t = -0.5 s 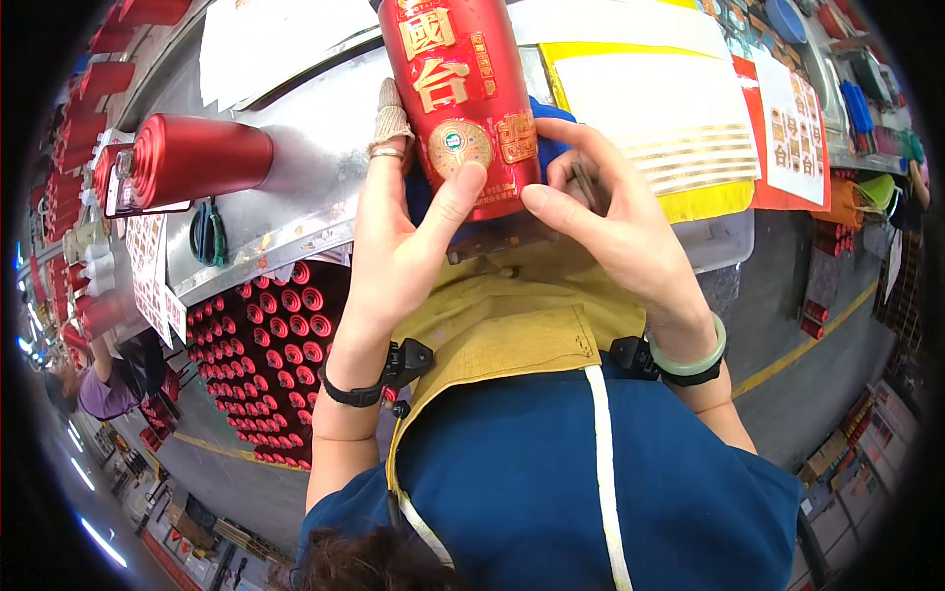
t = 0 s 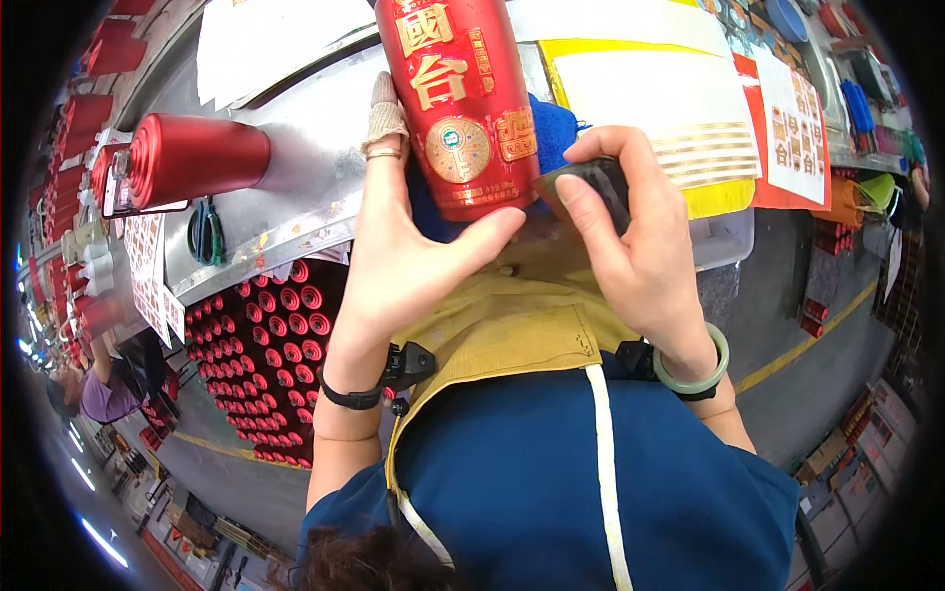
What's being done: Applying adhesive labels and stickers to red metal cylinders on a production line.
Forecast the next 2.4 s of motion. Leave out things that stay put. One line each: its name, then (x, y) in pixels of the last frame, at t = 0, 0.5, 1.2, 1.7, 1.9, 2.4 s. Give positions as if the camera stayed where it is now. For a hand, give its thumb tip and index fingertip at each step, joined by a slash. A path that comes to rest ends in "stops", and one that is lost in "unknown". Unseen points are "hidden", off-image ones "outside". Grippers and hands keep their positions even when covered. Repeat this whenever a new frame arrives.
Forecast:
dark flat scraper: (588, 194) (590, 198) (609, 179) (595, 186) (593, 186) (602, 180)
left hand: (508, 205)/(410, 78) (507, 176)/(413, 83) (495, 210)/(397, 96) (467, 180)/(409, 96) (455, 174)/(406, 93) (456, 176)/(406, 96)
right hand: (572, 181)/(581, 158) (574, 188)/(584, 164) (599, 149)/(603, 131) (588, 152)/(587, 135) (586, 154)/(586, 137) (595, 148)/(594, 131)

